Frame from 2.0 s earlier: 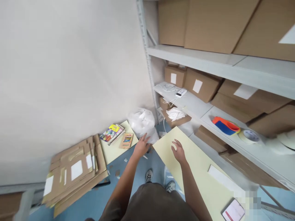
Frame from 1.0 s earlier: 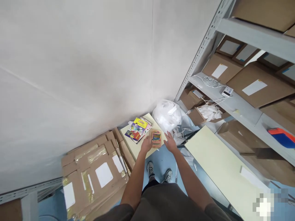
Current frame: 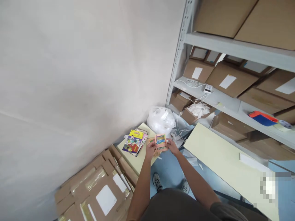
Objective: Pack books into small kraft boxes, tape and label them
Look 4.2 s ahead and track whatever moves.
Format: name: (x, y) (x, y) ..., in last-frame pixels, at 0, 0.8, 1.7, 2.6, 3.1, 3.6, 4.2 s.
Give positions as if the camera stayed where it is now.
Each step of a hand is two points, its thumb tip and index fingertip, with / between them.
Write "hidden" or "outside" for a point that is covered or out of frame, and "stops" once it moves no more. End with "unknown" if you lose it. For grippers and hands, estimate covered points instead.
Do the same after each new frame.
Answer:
small orange picture book: (161, 142) (250, 155) (264, 143) (219, 145) (207, 144) (221, 144) (267, 137)
left hand: (158, 145)/(158, 143) (247, 157)/(241, 148) (262, 143)/(255, 137) (222, 136)/(220, 134) (202, 145)/(201, 141) (217, 144)/(214, 143) (248, 136)/(243, 131)
right hand: (165, 144)/(164, 140) (263, 168)/(258, 158) (279, 153)/(273, 148) (250, 152)/(248, 149) (239, 150)/(237, 148) (235, 147)/(234, 144) (265, 143)/(259, 140)

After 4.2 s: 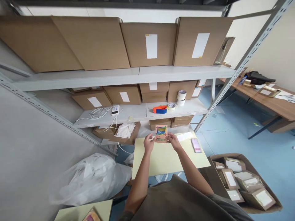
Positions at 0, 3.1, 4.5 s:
small orange picture book: (161, 134) (140, 147) (140, 147)
orange and blue tape dispenser: (160, 110) (160, 110) (160, 117)
left hand: (158, 137)/(155, 133) (142, 143)/(142, 138) (146, 138)/(146, 132)
right hand: (166, 137)/(164, 134) (150, 138)/(151, 135) (162, 121)/(160, 118)

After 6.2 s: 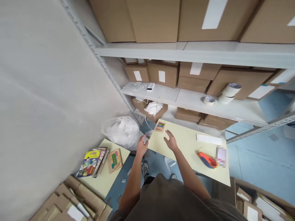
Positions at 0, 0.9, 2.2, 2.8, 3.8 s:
white foam wrap sheet: hidden hidden (122, 124) (160, 131) (169, 137)
left hand: (147, 140)/(147, 135) (106, 145)/(110, 144) (115, 124)/(116, 122) (154, 125)/(157, 124) (158, 130)/(156, 127)
right hand: (164, 138)/(164, 131) (121, 130)/(121, 125) (122, 121)/(123, 119) (168, 138)/(163, 129) (187, 139)/(187, 140)

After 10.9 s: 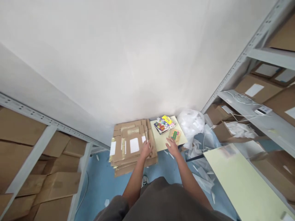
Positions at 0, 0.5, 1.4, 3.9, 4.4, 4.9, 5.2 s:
small kraft box with white label: (134, 144) (131, 144) (132, 141) (286, 194) (275, 183) (270, 184) (266, 181)
left hand: (152, 145)/(151, 139) (125, 151)/(123, 149) (124, 147)/(122, 145) (268, 171)/(265, 160) (254, 170)/(257, 162) (245, 173)/(252, 171) (242, 170)/(244, 171)
right hand: (166, 144)/(165, 139) (139, 150)/(139, 145) unknown

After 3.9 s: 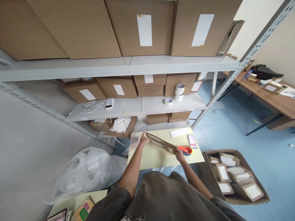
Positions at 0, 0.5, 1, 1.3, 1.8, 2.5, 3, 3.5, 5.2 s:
orange and blue tape dispenser: (185, 150) (185, 150) (185, 150) (185, 150) (185, 150) (185, 150) (185, 150) (182, 147) (164, 148)
small kraft box with white label: (161, 144) (156, 143) (157, 145) (155, 146) (154, 148) (155, 146) (162, 147) (165, 145) hidden
left hand: (151, 138)/(146, 132) (150, 144)/(147, 137) (151, 152)/(151, 144) (149, 152)/(150, 150) (147, 151)/(148, 145) (151, 153)/(150, 143) (156, 151)/(154, 143) (157, 150)/(154, 144) unknown

